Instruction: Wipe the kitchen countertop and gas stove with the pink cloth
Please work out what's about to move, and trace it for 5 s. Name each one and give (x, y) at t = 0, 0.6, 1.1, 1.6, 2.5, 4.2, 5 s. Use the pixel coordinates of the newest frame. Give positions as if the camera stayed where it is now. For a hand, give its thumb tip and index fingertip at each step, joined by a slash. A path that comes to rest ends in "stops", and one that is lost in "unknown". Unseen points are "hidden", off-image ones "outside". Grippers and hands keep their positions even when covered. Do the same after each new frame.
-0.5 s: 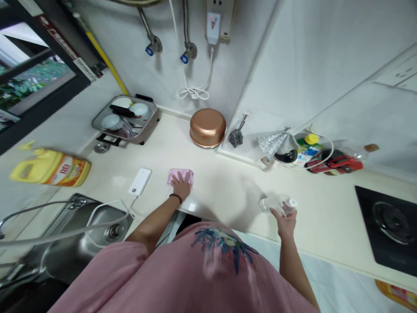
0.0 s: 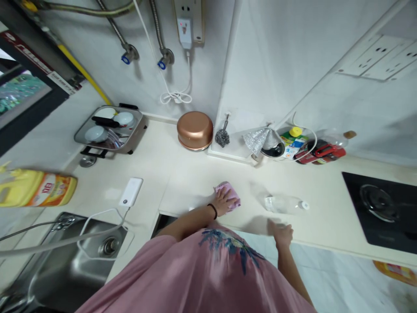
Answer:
pink cloth: (227, 195) (183, 166) (240, 174) (252, 183) (219, 167) (173, 181) (207, 164)
left hand: (229, 208)/(235, 198) (213, 175)/(208, 167) (246, 185)/(249, 176) (253, 196)/(260, 191) (223, 176)/(225, 168) (185, 188)/(178, 178) (212, 173)/(211, 163)

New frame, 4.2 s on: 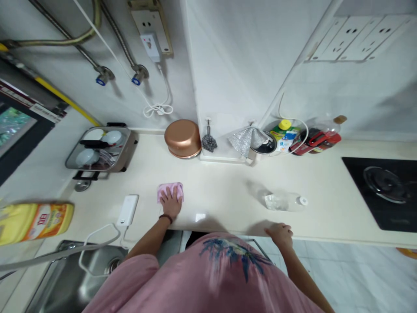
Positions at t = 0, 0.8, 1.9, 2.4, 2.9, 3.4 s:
pink cloth: (170, 192) (202, 170) (249, 182) (245, 212) (172, 198) (197, 211)
left hand: (182, 197)/(175, 188) (208, 178)/(207, 168) (255, 196)/(258, 185) (246, 228)/(253, 217) (182, 205)/(180, 194) (202, 225)/(206, 213)

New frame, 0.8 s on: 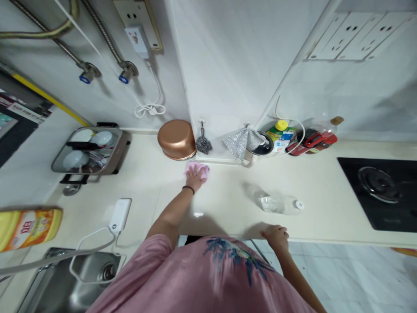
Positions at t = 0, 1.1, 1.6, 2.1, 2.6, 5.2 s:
pink cloth: (197, 171) (245, 184) (242, 214) (167, 201) (193, 214) (156, 210)
left hand: (204, 180)/(203, 169) (252, 198)/(255, 187) (242, 230)/(250, 219) (178, 208)/(175, 197) (198, 228)/(202, 215) (168, 213)/(160, 203)
right hand: (263, 231)/(278, 227) (263, 233)/(278, 228) (263, 232)/(279, 227) (262, 228)/(280, 225) (265, 229)/(282, 225) (265, 208)/(282, 193)

